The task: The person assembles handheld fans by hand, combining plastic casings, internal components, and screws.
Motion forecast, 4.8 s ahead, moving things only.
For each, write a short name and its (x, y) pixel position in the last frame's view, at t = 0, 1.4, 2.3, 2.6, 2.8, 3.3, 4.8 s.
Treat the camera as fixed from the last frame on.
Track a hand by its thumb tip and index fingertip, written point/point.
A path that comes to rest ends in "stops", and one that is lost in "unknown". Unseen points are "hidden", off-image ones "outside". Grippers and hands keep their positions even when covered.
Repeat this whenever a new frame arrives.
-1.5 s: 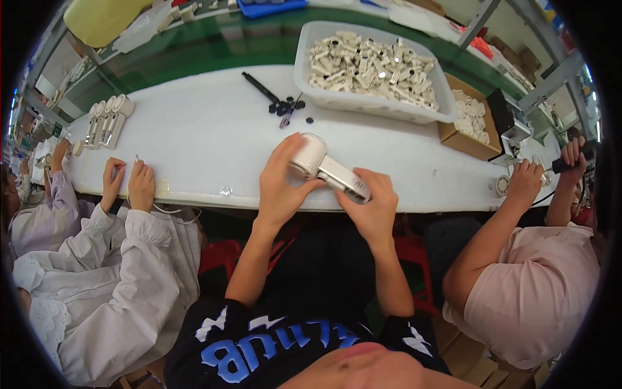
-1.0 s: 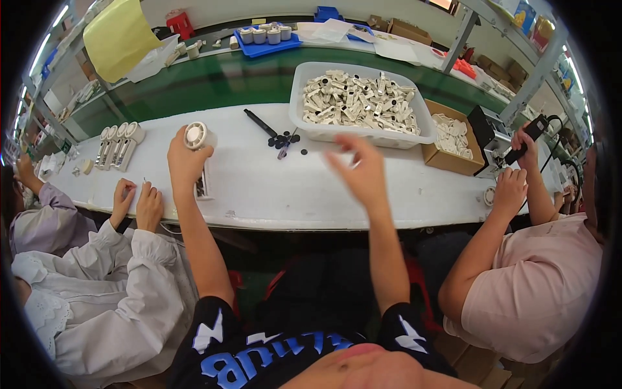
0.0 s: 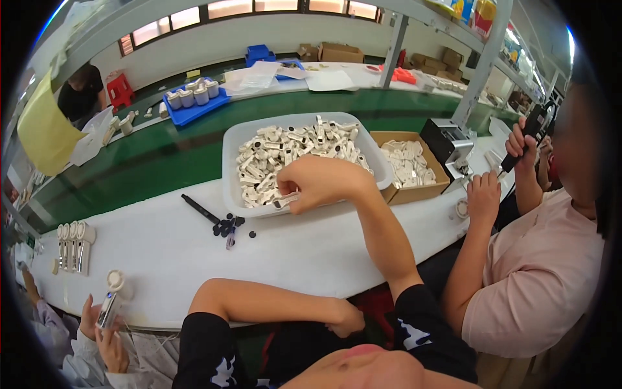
white handheld fan: (463, 209) (463, 209) (294, 259) (292, 254) (297, 255) (298, 255) (309, 243)
white cover plate with black round display: (286, 199) (346, 342) (351, 254) (315, 262) (312, 261) (308, 261) (312, 250)
left hand: (335, 332)/(338, 330) (356, 242)/(361, 210) (278, 270)/(258, 236) (277, 271)/(260, 237) (281, 275)/(262, 239) (283, 278)/(262, 237) (315, 243)/(274, 222)
right hand: (291, 207)/(290, 193) (347, 357)/(340, 348) (354, 257)/(359, 249) (318, 268)/(320, 256) (314, 268)/(316, 258) (312, 269)/(314, 258) (327, 276)/(327, 253)

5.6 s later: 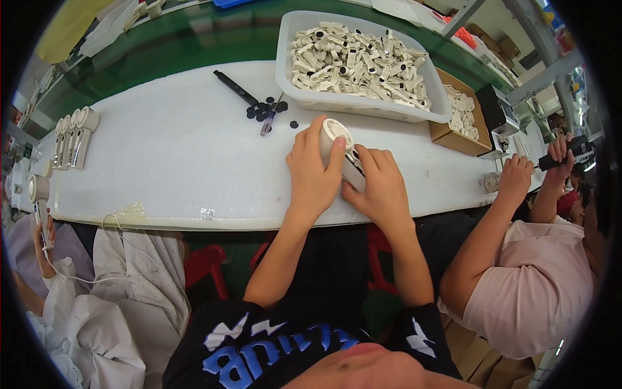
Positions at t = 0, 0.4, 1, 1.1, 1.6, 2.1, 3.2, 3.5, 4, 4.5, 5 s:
white handheld fan: (343, 154) (339, 176) (330, 194) (330, 194) (330, 195) (259, 183) (47, 205) stops
white handheld fan: (492, 182) (492, 182) (492, 182) (492, 182) (492, 182) (492, 182) (492, 182) (492, 182) (492, 182) (440, 182) (346, 176)
white cover plate with black round display: (356, 159) (350, 185) (337, 208) (336, 208) (335, 208) hidden (144, 163) (144, 163) hidden hidden hidden
white cover plate with black round display: hidden hidden hidden hidden hidden hidden (352, 74) (396, 166) (366, 204) (386, 260) (361, 189)
left hand: (341, 143)/(324, 119) (337, 186)/(312, 144) (330, 213)/(314, 170) (330, 213)/(314, 169) (325, 211)/(310, 167) (278, 189)/(235, 144) (371, 274)/(374, 273) (357, 260)/(367, 257) (429, 185)/(447, 189) (422, 154)/(441, 153) (326, 184)/(322, 135)
right hand: (351, 183)/(358, 161) (357, 201)/(370, 179) (345, 217)/(355, 187) (345, 220)/(355, 188) (344, 214)/(355, 187) (285, 233)/(295, 193) (350, 81)/(352, 72) (381, 160)/(387, 156) (353, 214)/(366, 204) (375, 266)/(388, 255) (367, 199)/(373, 188)

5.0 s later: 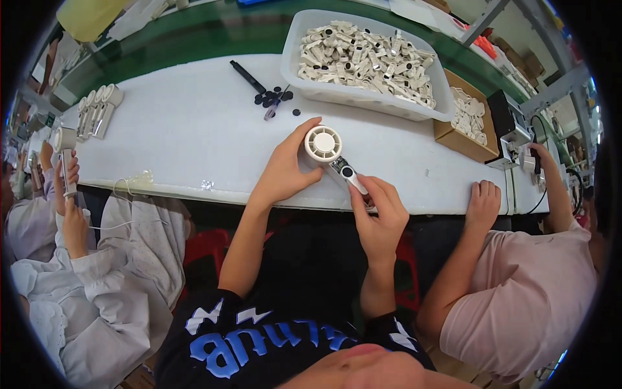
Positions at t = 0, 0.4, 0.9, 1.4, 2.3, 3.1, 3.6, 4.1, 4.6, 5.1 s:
white handheld fan: (334, 160) (331, 159) (332, 157) (341, 156) (330, 167) (326, 178) (288, 177) (191, 124) stops
white cover plate with black round display: (353, 178) (346, 169) (347, 167) (352, 166) (347, 181) (330, 191) (298, 195) (238, 163) (182, 132) (182, 132)
left hand: (321, 171)/(321, 124) (323, 173)/(322, 128) (325, 173)/(322, 126) (352, 159)/(330, 121) (341, 173)/(319, 130) (321, 196)/(309, 157) (299, 188)/(258, 148) (199, 123)/(181, 86) (337, 60)/(342, 52) (339, 43)/(344, 42)
right hand: (359, 189)/(365, 177) (353, 183)/(356, 170) (360, 185)/(365, 172) (353, 186)/(362, 162) (344, 194)/(357, 173) (339, 201)/(355, 182) (299, 208)/(318, 184) (366, 165)/(383, 141) (344, 209)/(367, 184) (347, 218)/(362, 202)

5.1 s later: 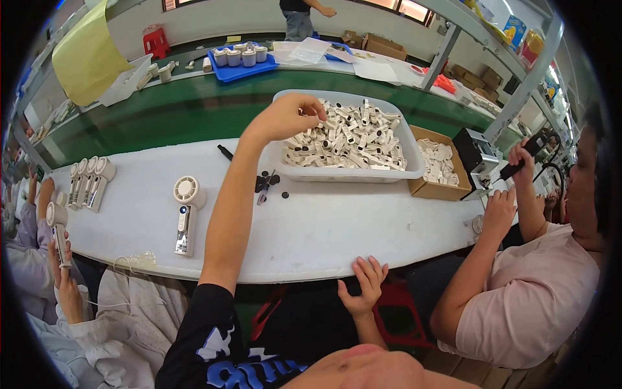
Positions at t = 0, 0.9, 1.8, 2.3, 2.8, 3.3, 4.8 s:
white handheld fan: (478, 225) (478, 225) (478, 225) (478, 225) (478, 225) (478, 225) (379, 232)
white cover plate with black round display: (317, 119) (379, 215) (337, 227) (336, 228) (335, 228) (335, 229) (358, 287)
left hand: (315, 124)/(318, 122) (385, 205)/(368, 209) (358, 115)/(358, 139) (352, 158)/(362, 152) (348, 190)/(345, 185) (356, 219)/(351, 210) (350, 225)/(372, 202)
right hand: (341, 280)/(353, 263) (373, 225)/(391, 211) (339, 230)/(340, 221) (337, 232)/(338, 224) (337, 233)/(337, 227) (336, 235)/(336, 227) (360, 294)/(365, 284)

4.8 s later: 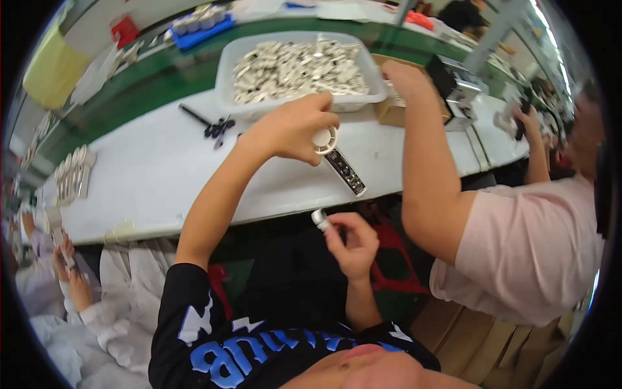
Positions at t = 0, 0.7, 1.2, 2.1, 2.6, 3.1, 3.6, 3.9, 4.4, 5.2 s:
white handheld fan: (335, 158) (285, 175) (289, 178) (299, 172) (304, 170) (304, 170) (301, 166) (302, 164) (304, 167) (281, 191)
white cover plate with black round display: (322, 221) (303, 185) (300, 184) (312, 173) (314, 169) (314, 169) (310, 167) (311, 167) (311, 167) (293, 202)
left hand: (310, 156)/(331, 129) (281, 183)/(267, 148) (283, 184)/(268, 148) (295, 168)/(278, 139) (300, 157)/(283, 135) (303, 157)/(282, 133) (301, 157)/(282, 133) (302, 158)/(283, 133) (304, 154)/(280, 132) (285, 211)/(273, 176)
right hand: (326, 229)/(329, 218) (312, 194)/(311, 183) (308, 194)/(305, 182) (316, 185)/(321, 173) (317, 206)/(327, 170) (317, 204)/(324, 169) (311, 194)/(313, 163) (313, 196)/(312, 171) (317, 193)/(321, 165) (307, 210)/(311, 180)

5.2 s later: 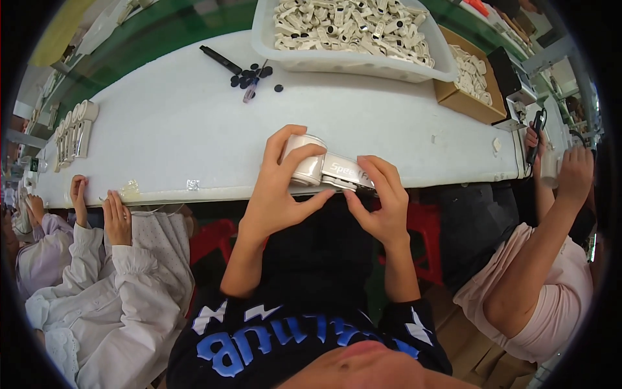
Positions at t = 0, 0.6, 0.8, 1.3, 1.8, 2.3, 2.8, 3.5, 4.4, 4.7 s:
white handheld fan: (326, 167) (327, 170) (326, 167) (345, 142) (355, 129) (356, 132) (355, 126) (239, 128) (155, 130) (155, 130)
white cover plate with black round display: (338, 183) (339, 185) (339, 182) (353, 138) (371, 121) (371, 126) (322, 129) (245, 139) (148, 141) (148, 141)
left hand: (327, 191)/(321, 150) (330, 191)/(320, 153) (331, 183)/(321, 144) (333, 151)/(346, 119) (339, 136)/(361, 111) (341, 140)/(361, 117) (345, 136)/(363, 117) (254, 139)/(209, 104) (349, 247)/(361, 245) (335, 247)/(348, 244)
right hand: (349, 192)/(362, 160) (350, 191)/(358, 163) (349, 187)/(358, 159) (356, 162)/(370, 136) (369, 148)/(380, 120) (369, 150)/(381, 126) (364, 144)/(374, 120) (267, 175)/(277, 146) (358, 45)/(355, 38) (365, 30)/(364, 28)

